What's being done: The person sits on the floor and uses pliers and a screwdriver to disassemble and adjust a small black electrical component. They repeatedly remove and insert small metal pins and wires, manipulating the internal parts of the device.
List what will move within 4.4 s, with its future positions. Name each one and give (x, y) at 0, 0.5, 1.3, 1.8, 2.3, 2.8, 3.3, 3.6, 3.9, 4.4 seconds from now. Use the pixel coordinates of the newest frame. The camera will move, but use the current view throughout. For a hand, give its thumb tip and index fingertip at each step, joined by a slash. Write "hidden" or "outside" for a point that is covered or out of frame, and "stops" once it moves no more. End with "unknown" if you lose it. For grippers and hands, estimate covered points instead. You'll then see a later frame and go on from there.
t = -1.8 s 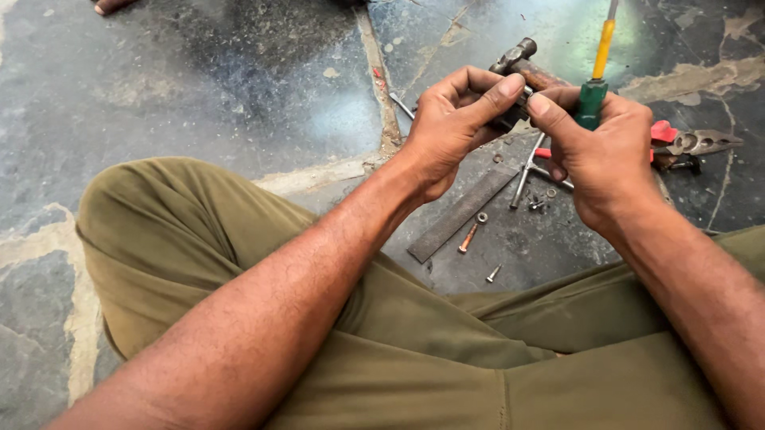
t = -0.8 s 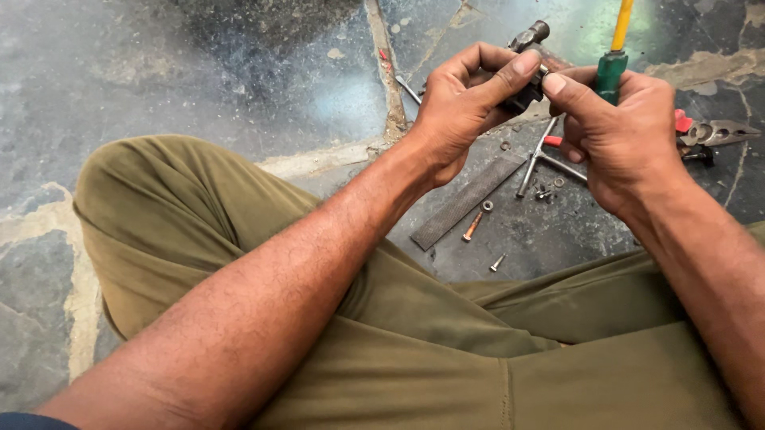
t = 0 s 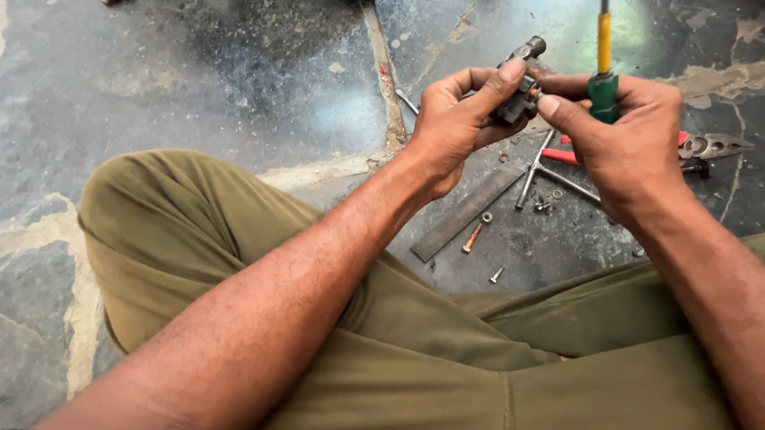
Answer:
small black electrical component: (516, 103) (516, 115) (516, 115) (516, 117) (520, 109) (520, 111) (516, 109) (516, 110) (522, 111) (523, 118)
green and yellow screwdriver: (604, 74) (578, 79) (579, 77) (573, 80) (590, 71) (578, 74) (580, 70) (567, 77) (588, 73) (590, 70)
left hand: (509, 70)/(514, 89) (515, 76)/(515, 97) (519, 82)/(515, 89) (522, 84)/(520, 91) (523, 80)/(518, 85) (525, 82)/(521, 87) (518, 76)/(516, 84) (521, 78)/(519, 86) (523, 80)/(520, 88) (530, 85)/(528, 90)
right hand: (542, 100)/(546, 79) (539, 107)/(548, 103) (544, 93)/(537, 107) (540, 101)/(537, 110) (540, 104)/(549, 108) (544, 104)/(543, 109) (541, 104)/(545, 99) (543, 99)/(547, 110) (557, 84)/(545, 115) (552, 76)/(548, 102)

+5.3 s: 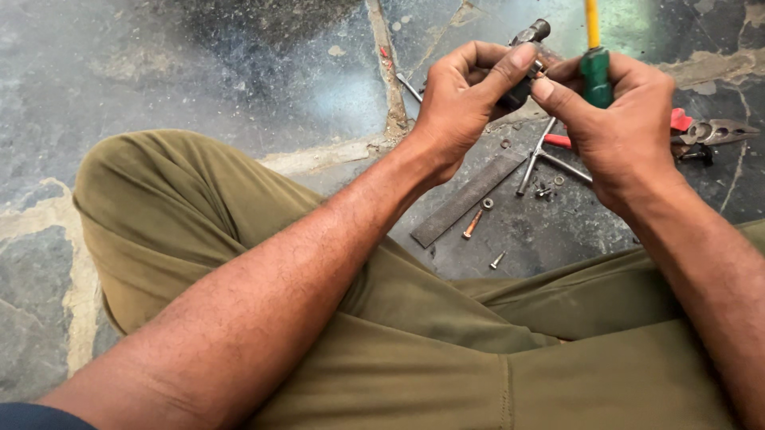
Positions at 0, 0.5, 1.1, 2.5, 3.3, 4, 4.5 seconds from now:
left hand: (522, 56)/(520, 65) (525, 54)/(522, 64) (524, 55)/(522, 66) (529, 64)/(528, 74) (533, 61)/(531, 70) (531, 58)/(527, 68) (500, 45)/(515, 73)
right hand: (544, 88)/(553, 85) (552, 75)/(553, 100) (546, 86)/(550, 84) (554, 69)/(544, 84) (553, 80)/(551, 89) (554, 80)/(551, 88) (563, 67)/(553, 93)

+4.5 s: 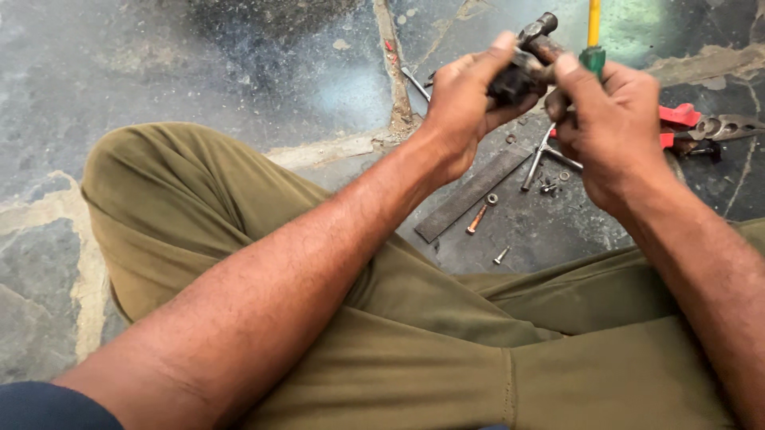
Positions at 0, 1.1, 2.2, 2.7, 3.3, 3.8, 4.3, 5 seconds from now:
small black electrical component: (514, 81) (433, 74) (445, 49) (536, 72) (537, 89) (460, 64) (467, 54) (466, 62)
green and yellow screwdriver: (593, 50) (511, 116) (517, 91) (601, 78) (617, 79) (540, 163) (553, 198) (553, 198)
red-handled pliers: (677, 127) (677, 127) (677, 127) (677, 127) (677, 127) (677, 127) (675, 132) (643, 109)
left hand: (502, 38)/(518, 67) (416, 32)/(438, 58) (417, 3)/(437, 46) (531, 36)/(520, 54) (534, 45)/(526, 66) (447, 16)/(472, 52) (453, 22)/(491, 44) (454, 22)/(476, 56)
right hand: (566, 60)/(556, 87) (505, 113)/(506, 93) (511, 110)/(505, 118) (549, 70)/(548, 74) (549, 82)/(558, 77) (537, 169)/(561, 162) (577, 124)/(615, 122) (632, 114)/(697, 71)

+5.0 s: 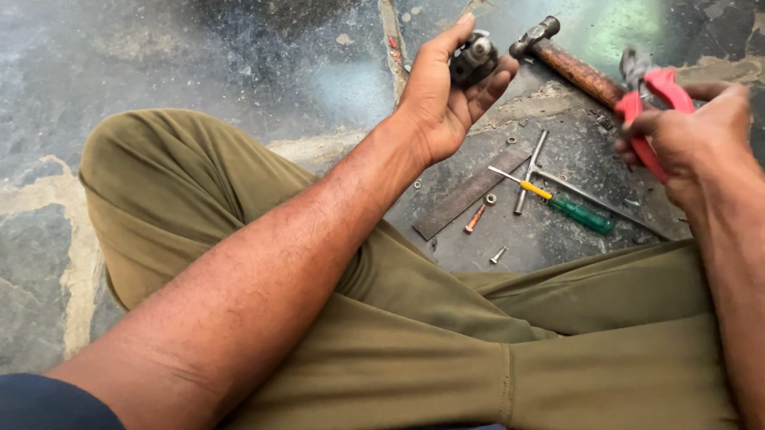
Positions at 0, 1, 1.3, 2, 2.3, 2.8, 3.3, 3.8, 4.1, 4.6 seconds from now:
small black electrical component: (473, 60) (460, 100) (473, 107) (492, 103) (493, 101) (497, 97) (482, 75) (450, 56) (447, 45) (460, 50)
red-handled pliers: (648, 105) (660, 57) (725, 56) (697, 55) (654, 76) (650, 83) (599, 134) (523, 145) (491, 132) hidden
left hand: (463, 20)/(484, 54) (469, 65)/(465, 83) (499, 83)/(482, 97) (497, 119)/(488, 86) (496, 119)/(490, 84) (502, 114)/(494, 83) (504, 78)/(491, 66) (445, 18)/(445, 40) (438, 7)/(439, 20) (453, 11)/(453, 17)
right hand: (634, 117)/(699, 77) (600, 75)/(640, 51) (710, 17)/(724, 17) (708, 29)/(691, 28) (615, 63)/(634, 71) (620, 64)/(627, 79) (582, 125)/(592, 114) (525, 138)/(510, 140) (510, 147)/(477, 125) (515, 110)/(472, 123)

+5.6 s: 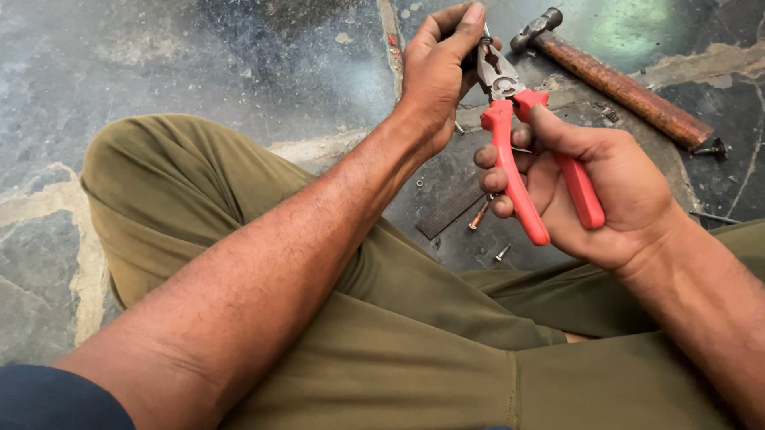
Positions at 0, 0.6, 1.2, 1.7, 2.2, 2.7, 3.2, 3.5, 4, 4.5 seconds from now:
small black electrical component: (477, 48) (473, 41) (477, 38) (479, 55) (469, 38) (478, 36) (479, 39) (481, 57) (458, 68) (454, 73)
red-handled pliers: (520, 124) (518, 127) (514, 127) (513, 137) (504, 122) (516, 117) (518, 120) (525, 128) (566, 97) (567, 77)
left hand: (474, 12)/(476, 18) (473, 9)/(470, 23) (475, 6)/(475, 31) (481, 21)/(482, 46) (458, 8)/(459, 29) (469, 5)/(470, 22) (472, 7)/(473, 26) (488, 12)/(478, 32) (457, 12)/(459, 64) (461, 36)/(462, 66)
right hand: (546, 104)/(496, 116) (518, 124)/(499, 146) (533, 114)/(502, 150) (514, 125)/(495, 156) (527, 102)/(476, 134) (543, 93)/(489, 127) (535, 101)/(501, 140) (511, 135)/(501, 152) (540, 127)/(568, 150) (551, 110)/(601, 28)

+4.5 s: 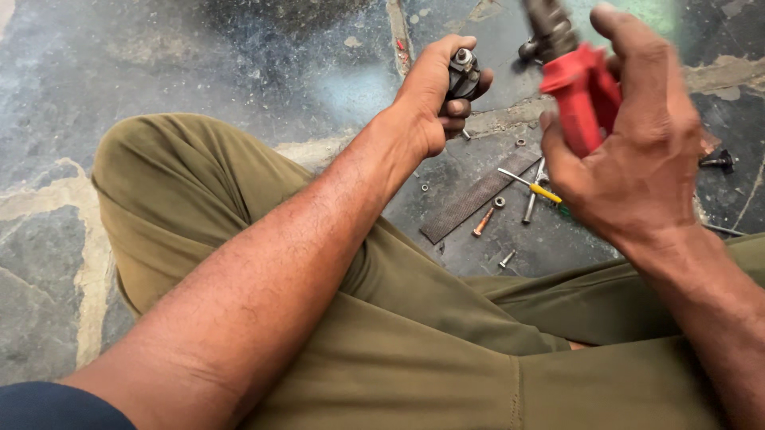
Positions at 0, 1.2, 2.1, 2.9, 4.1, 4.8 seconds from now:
small black electrical component: (461, 75) (469, 71) (473, 163) (480, 151) (514, 78) (504, 84)
green and yellow screwdriver: (553, 198) (553, 198) (574, 185) (584, 106) (616, 79) (575, 95)
red-handled pliers: (576, 81) (553, 107) (590, 146) stops
left hand: (469, 38)/(469, 68) (477, 34)/(477, 67) (499, 132)/(459, 129) (463, 137)/(477, 130) (498, 58)/(534, 74) (512, 42)/(501, 70)
right hand: (559, 114)/(611, 33) (551, 152)/(564, 62) (588, 201)/(591, 180) (580, 103)/(602, 91) (632, 72)/(641, 71) (593, 104)/(596, 97)

